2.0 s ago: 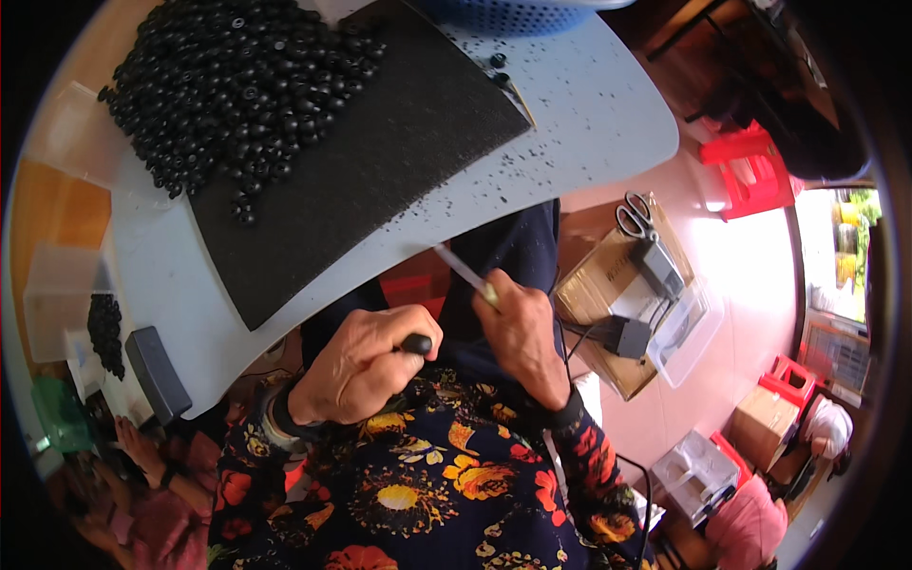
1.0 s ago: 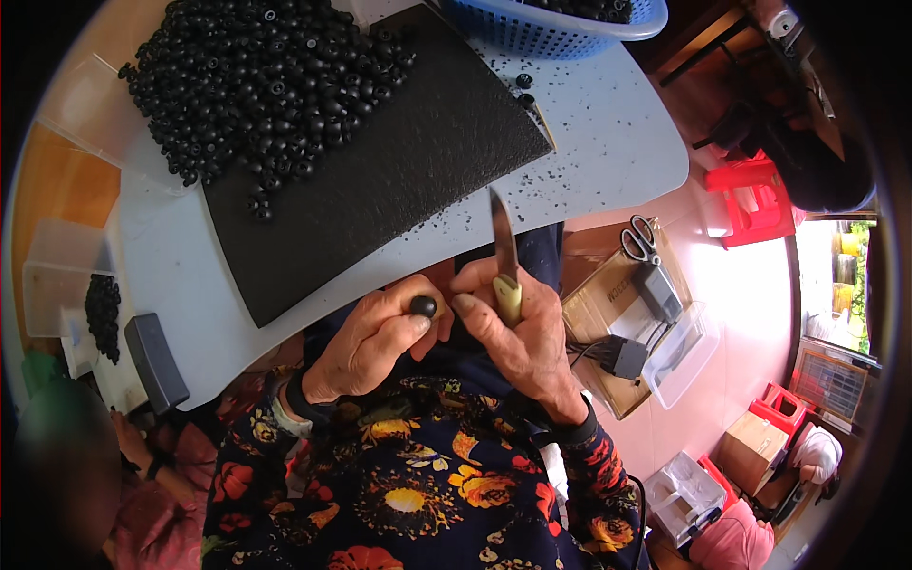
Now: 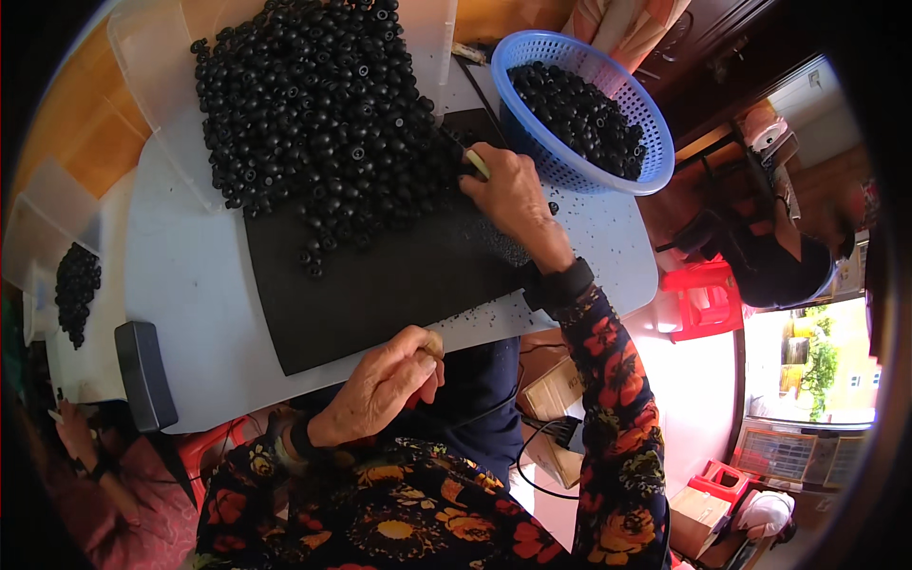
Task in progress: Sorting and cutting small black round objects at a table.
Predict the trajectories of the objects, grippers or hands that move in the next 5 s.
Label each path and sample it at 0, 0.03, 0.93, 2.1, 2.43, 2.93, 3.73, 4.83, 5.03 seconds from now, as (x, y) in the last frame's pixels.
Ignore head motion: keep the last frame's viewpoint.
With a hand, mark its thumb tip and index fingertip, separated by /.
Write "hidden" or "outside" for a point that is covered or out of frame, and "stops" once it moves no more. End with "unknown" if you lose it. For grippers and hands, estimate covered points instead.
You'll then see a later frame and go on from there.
small knife with pale green handle: (466, 151) (468, 151) (481, 329) (507, 354) (472, 377) (464, 378) (519, 366) (465, 374) (490, 367)
small black round cap: (465, 170) (467, 171) (456, 344) (453, 358) (452, 360) (454, 361) (459, 377) (447, 359) (450, 370)
left hand: (432, 356)/(441, 363) (431, 356)/(440, 363) (454, 358)/(462, 326) (453, 368)/(457, 364) (455, 369)/(457, 367) (455, 373)/(453, 369) (460, 383)/(473, 377) (445, 367)/(454, 371) (449, 377)/(454, 380)
right hand: (472, 178)/(471, 154) (472, 180)/(472, 157) (470, 350)/(458, 330) (489, 366)/(488, 366) (466, 391)/(481, 381) (457, 394)/(474, 378) (494, 373)/(494, 384) (460, 391)/(481, 387) (479, 380)/(496, 380)

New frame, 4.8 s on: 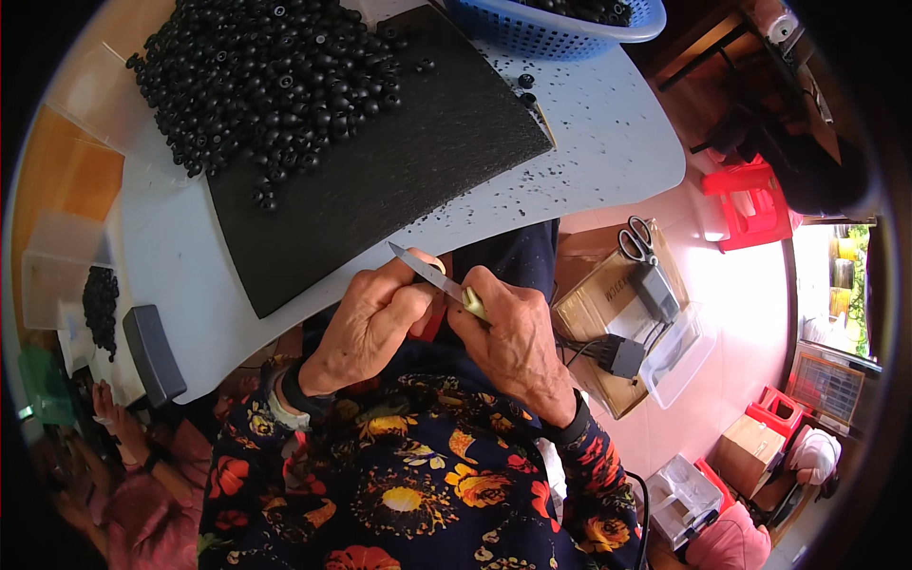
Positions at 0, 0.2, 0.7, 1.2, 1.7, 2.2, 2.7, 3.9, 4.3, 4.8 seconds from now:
small knife with pale green handle: (456, 292) (492, 281) (462, 210) (438, 49) (439, 166) (491, 229) (516, 251) (460, 303) (453, 301) (458, 306)
small black round cap: hidden hidden hidden (428, 63) (423, 188) (420, 249) (429, 263) (436, 277) stops
left hand: (420, 284)/(437, 289) (425, 296)/(438, 300) (427, 285)/(430, 301) (389, 265)/(408, 278) (391, 246)/(410, 261) (416, 257)/(438, 256) (437, 277)/(436, 280) (429, 289)/(436, 284) (432, 288)/(436, 286) (426, 294)/(433, 289)
right hand: (454, 313)/(478, 305) (480, 299)/(502, 296) (435, 235)/(450, 225) (436, 69)/(442, 46) (440, 203)/(427, 170) (447, 266)/(439, 238) (477, 267)/(470, 254) (451, 319)/(477, 309) (446, 319)/(470, 307) (457, 309)/(477, 305)

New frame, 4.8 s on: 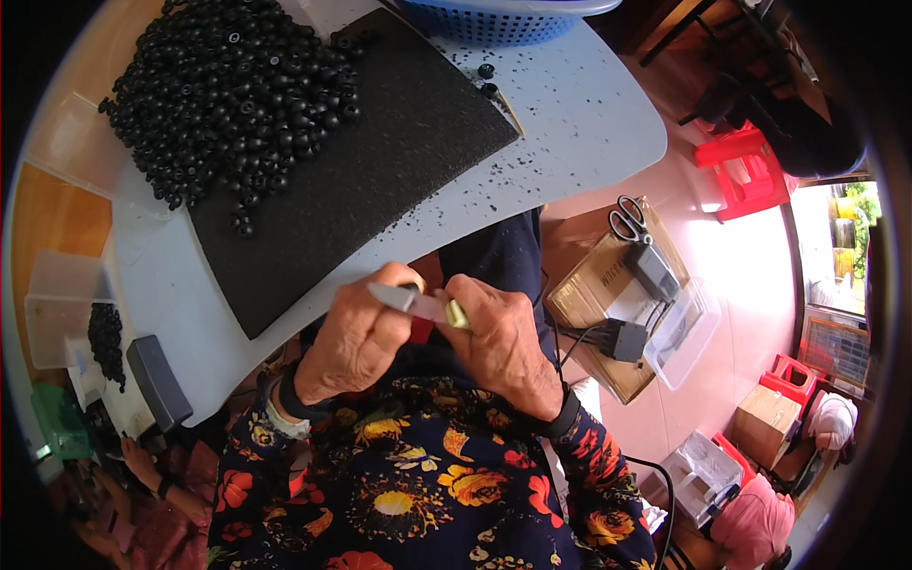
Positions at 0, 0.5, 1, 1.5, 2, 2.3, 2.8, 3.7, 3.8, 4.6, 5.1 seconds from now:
small knife with pale green handle: (439, 309) (465, 299) (462, 272) (407, 254) (370, 79) (365, 104) (356, 247) (428, 232) (431, 231) (457, 240) (417, 299)
small black round cap: hidden hidden hidden hidden hidden (365, 121) (368, 167) (379, 275) (375, 277) (375, 285) (383, 284)
left hand: (400, 302)/(409, 296) (407, 313)/(413, 311) (398, 317)/(411, 312) (408, 296)/(401, 279) (365, 290)/(374, 273) (361, 289)/(374, 278) (340, 257)/(383, 263) (380, 286)/(401, 276) (379, 292)/(399, 276) (375, 295)/(394, 290) (383, 293)/(396, 301)
right hand: (438, 312)/(457, 306) (453, 313)/(470, 312) (453, 289)/(470, 294) (388, 276)/(401, 255) (363, 104)/(365, 86) (373, 132)/(368, 109) (376, 266)/(347, 235) (390, 274)/(382, 264) (386, 274)/(383, 269) (414, 272)/(421, 270) (414, 314)/(431, 295)

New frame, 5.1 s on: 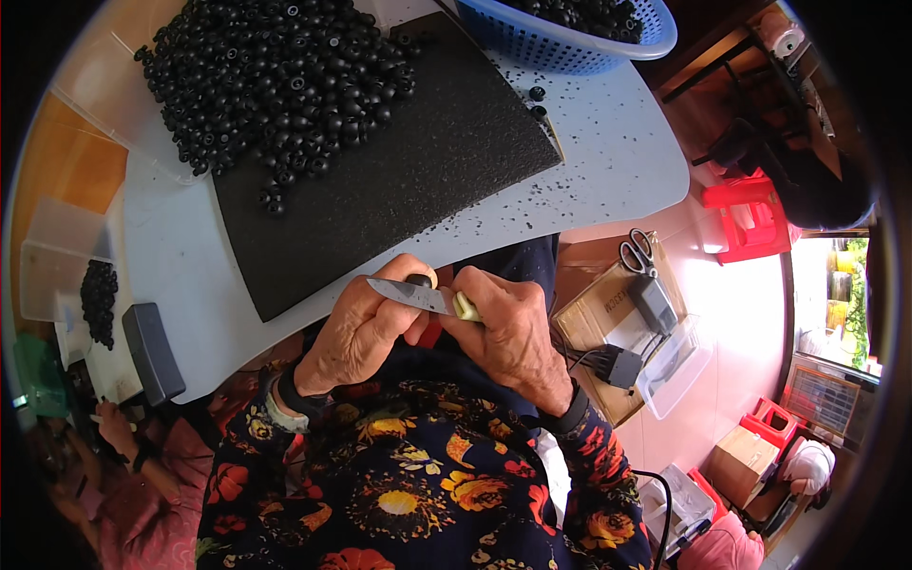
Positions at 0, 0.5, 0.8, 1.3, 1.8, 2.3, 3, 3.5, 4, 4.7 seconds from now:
small knife with pale green handle: (445, 302) (444, 301) (445, 301) (446, 300) (482, 271) (451, 313) (478, 283) (481, 277) (439, 309) (441, 309)
small black round cap: (418, 282) (418, 283) (420, 283) (420, 283) (432, 320) (422, 294) (428, 322) (424, 306) (413, 286) (417, 289)
left hand: (419, 291)/(426, 301) (423, 291)/(426, 309) (424, 288)/(429, 312) (421, 287)/(430, 315) (432, 338)/(447, 338) (420, 306)/(430, 307) (427, 340)/(441, 332) (430, 314)/(440, 304) (411, 298)/(425, 303) (416, 301)/(428, 308)

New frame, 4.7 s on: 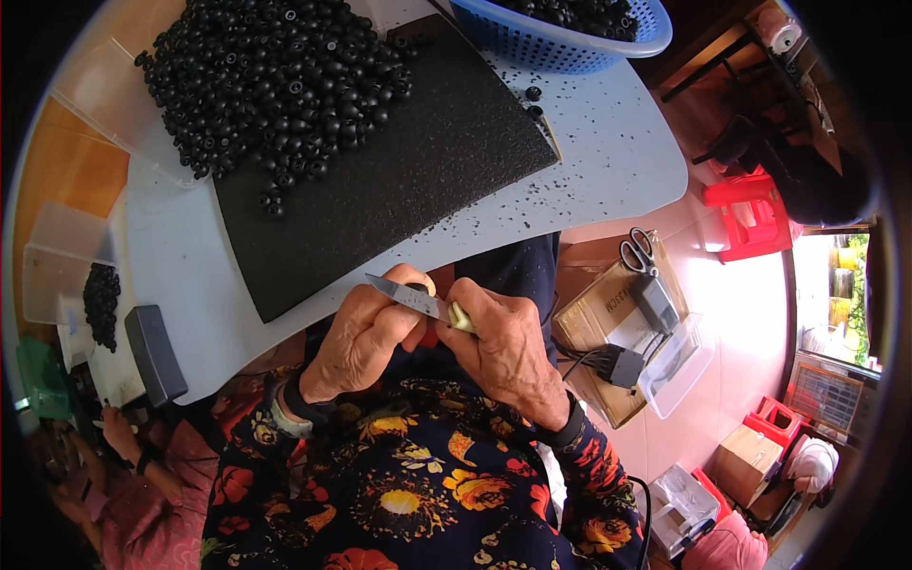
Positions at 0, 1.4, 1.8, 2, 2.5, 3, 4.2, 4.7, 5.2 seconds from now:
small knife with pale green handle: (440, 309) (457, 277) outside (394, 95) (339, 172) (419, 225) (475, 239) (435, 295) (434, 294)
small black round cap: (416, 289) (437, 292) hidden hidden hidden hidden hidden hidden hidden
small black round cap: hidden hidden hidden hidden (334, 197) (359, 263) (399, 270) (403, 272) (408, 275)
left hand: (416, 301)/(427, 309) (437, 309)/(441, 291) (396, 299)/(405, 279) (381, 297)/(392, 280) (345, 285)/(370, 285) (360, 273)/(382, 278) (402, 278)/(415, 267) (403, 282)/(415, 280) (409, 284)/(417, 290)
right hand: (437, 328)/(462, 314) (435, 292)/(446, 277) outside (374, 120)/(375, 109) (345, 213)/(341, 184) (398, 274)/(379, 244) (438, 263)/(441, 270) (435, 313)/(454, 298) (431, 312)/(452, 298)

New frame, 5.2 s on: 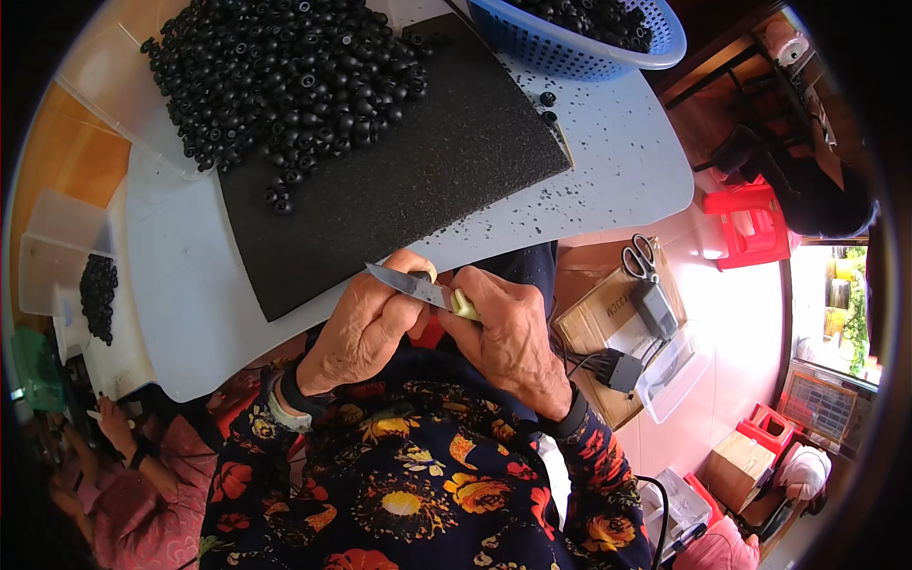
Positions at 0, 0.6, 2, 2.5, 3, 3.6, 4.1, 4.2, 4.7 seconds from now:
small knife with pale green handle: (443, 296) (491, 263) (475, 274) (452, 254) (396, 266) (432, 88) (420, 110) (437, 132) (441, 227)
small black round cap: (419, 276) (422, 309) (415, 311) (396, 311) (389, 290) hidden hidden hidden hidden
small black round cap: hidden hidden hidden hidden hidden hidden (406, 141) (410, 165) (413, 253)
left hand: (421, 286)/(427, 292) (425, 322)/(434, 318) (420, 323)/(429, 298) (402, 322)/(411, 298) (390, 303)/(408, 307) (368, 272)/(391, 278) (375, 273)/(394, 271) (376, 265)/(396, 264) (394, 256)/(428, 260)
right hand: (440, 314)/(462, 300) (469, 276)/(487, 280) (441, 299)/(439, 326) (413, 296)/(426, 297) (386, 299)/(399, 275) (417, 116)/(426, 98) (414, 151)/(415, 135) (419, 180)/(415, 160) (430, 270)/(413, 238)

